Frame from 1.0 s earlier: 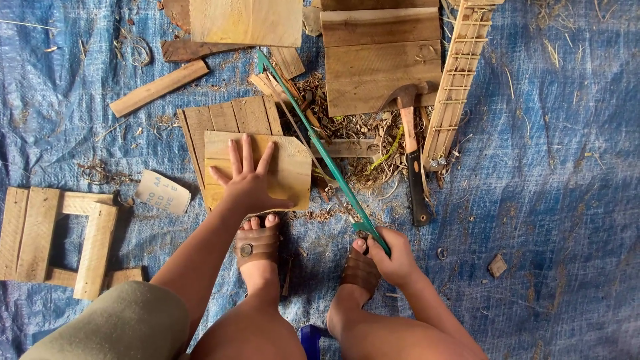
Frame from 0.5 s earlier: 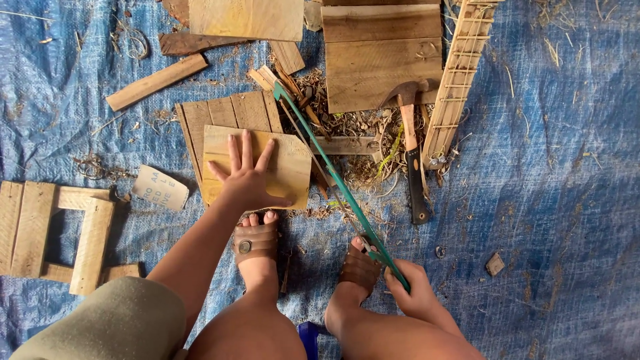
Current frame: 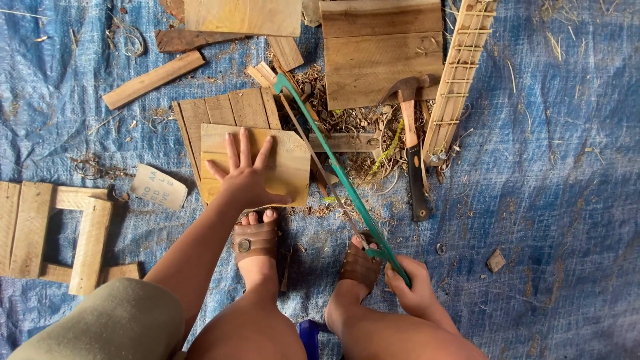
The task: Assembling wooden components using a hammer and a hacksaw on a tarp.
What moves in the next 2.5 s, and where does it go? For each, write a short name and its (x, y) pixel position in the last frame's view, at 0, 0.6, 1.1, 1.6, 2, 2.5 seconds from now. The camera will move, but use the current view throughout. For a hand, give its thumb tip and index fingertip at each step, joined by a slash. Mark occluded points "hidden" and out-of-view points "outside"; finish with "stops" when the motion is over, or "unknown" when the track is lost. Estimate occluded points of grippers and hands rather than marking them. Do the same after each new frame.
green hacksaw: (341, 179) (311, 128) (323, 142) (342, 183) (331, 138) (340, 142)
right hand: (390, 274)/(387, 278) (359, 211)/(362, 227) (370, 226)/(372, 245) (390, 275)/(388, 280) (359, 213)/(359, 234) (365, 214)/(366, 237)

